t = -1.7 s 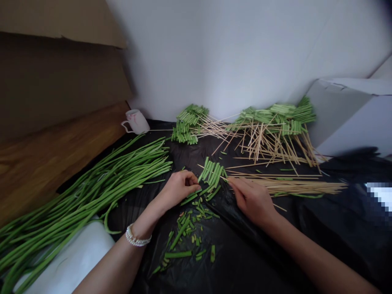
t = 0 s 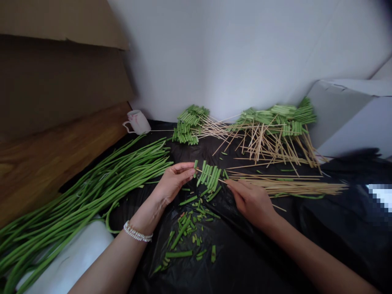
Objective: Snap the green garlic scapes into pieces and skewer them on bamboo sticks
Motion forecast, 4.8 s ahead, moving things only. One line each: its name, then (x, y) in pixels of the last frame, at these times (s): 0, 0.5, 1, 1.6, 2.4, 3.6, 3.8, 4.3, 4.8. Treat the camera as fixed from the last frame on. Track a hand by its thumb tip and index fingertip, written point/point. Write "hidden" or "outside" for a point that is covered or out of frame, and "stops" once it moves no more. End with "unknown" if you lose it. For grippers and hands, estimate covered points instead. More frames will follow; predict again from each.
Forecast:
bamboo skewer with scape pieces: (219, 180) (219, 180) (218, 180) (221, 182) (196, 162) (276, 130) (277, 123) hidden hidden
short garlic scape piece: (195, 167) (196, 168) (197, 169) (203, 174) hidden hidden hidden hidden hidden
left hand: (197, 171)/(194, 165) (196, 170)/(196, 166) (197, 170)/(196, 166) (203, 175)/(202, 174) (181, 158)/(176, 158) (184, 158)/(188, 158) (186, 160)/(191, 159) (195, 169)/(197, 168) (161, 169)/(166, 164)
right hand: (232, 188)/(224, 184) (233, 189)/(224, 186) (232, 189)/(223, 184) (231, 189)/(222, 186) (245, 180)/(234, 174) (268, 156)/(266, 159) (269, 155)/(272, 151) (264, 155)/(261, 168) (247, 169)/(252, 178)

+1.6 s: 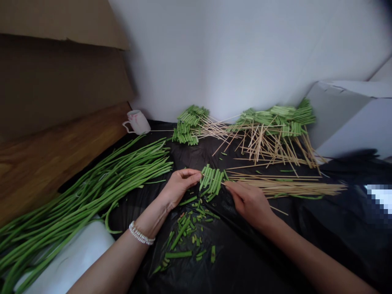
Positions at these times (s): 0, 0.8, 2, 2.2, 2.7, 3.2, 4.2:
bamboo skewer with scape pieces: (220, 183) (196, 163) (275, 131) (277, 124) hidden hidden hidden
left hand: (203, 176)/(202, 175) (181, 159)/(176, 158) (184, 159)/(188, 158) (186, 160)/(191, 160) (195, 169)/(197, 169) (161, 169)/(166, 164) (155, 176)/(157, 169)
right hand: (231, 190)/(222, 187) (245, 180)/(234, 174) (268, 157)/(265, 159) (269, 156)/(272, 152) (264, 156)/(261, 169) (247, 170)/(251, 178) (246, 171)/(250, 179)

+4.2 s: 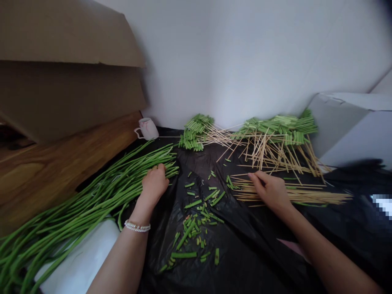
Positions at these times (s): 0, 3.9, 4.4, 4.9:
black plastic sheet: (237, 237) (237, 237) (237, 237) (245, 244)
left hand: (163, 179)/(165, 173) (212, 189)/(214, 183) (217, 194)/(221, 187) (213, 189)/(216, 184)

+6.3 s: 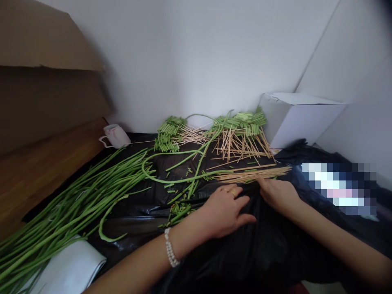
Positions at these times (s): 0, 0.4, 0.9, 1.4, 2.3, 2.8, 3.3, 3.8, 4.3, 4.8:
black plastic sheet: (230, 240) (230, 248) (230, 247) (230, 247) (230, 247) (230, 247) (230, 247) (233, 244) (235, 237) (219, 223)
bundle of bare bamboo skewers: (252, 174) (250, 174) (246, 164) (244, 163) (244, 164) (247, 165) (251, 167) (251, 144) (243, 171) (250, 172)
left hand: (256, 223)/(248, 202) (258, 237)/(254, 205) (258, 237)/(254, 205) unknown
right hand: (264, 187)/(259, 182) (253, 180)/(242, 172) (245, 167)/(237, 162) (255, 167)/(245, 154) (252, 173)/(241, 158) (243, 168)/(236, 165) (252, 169)/(243, 168) (244, 151)/(241, 153) (238, 171)/(235, 171) (252, 173)/(244, 172)

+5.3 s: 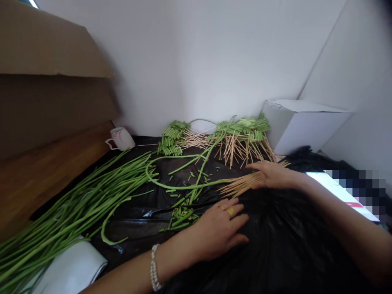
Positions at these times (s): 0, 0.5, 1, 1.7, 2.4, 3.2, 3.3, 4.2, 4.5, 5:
long curled garlic scape: (215, 140) (215, 140) (215, 140) (205, 131) (157, 158) (154, 158) stops
bunch of filled scape skewers: hidden hidden hidden hidden hidden (237, 132) (238, 131) (200, 117) (180, 125) (180, 134)
left hand: (249, 240)/(249, 217) (182, 175)/(185, 173) (182, 175)/(184, 175) (181, 175)/(184, 176) stops
right hand: (253, 186)/(245, 168) (207, 161)/(209, 159) (205, 151)/(199, 150) (208, 134)/(203, 133) (174, 149)/(163, 145) (237, 142)/(240, 135) (239, 139)/(242, 133) (206, 125)/(208, 129) (186, 135)/(189, 132) (183, 138)/(187, 138)

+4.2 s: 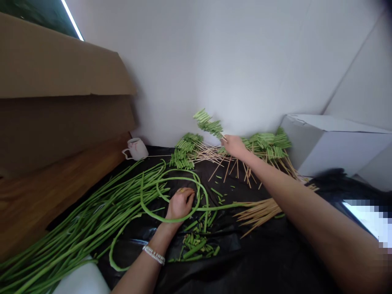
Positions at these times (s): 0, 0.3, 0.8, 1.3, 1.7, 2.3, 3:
bunch of filled scape skewers: (216, 131) (195, 137) (194, 146) (206, 108) (197, 99) (205, 104) (216, 110)
right hand: (222, 140)/(223, 143) (200, 148)/(203, 145) (196, 150)/(200, 150) (200, 119)/(199, 119) (190, 108)/(192, 107) unknown

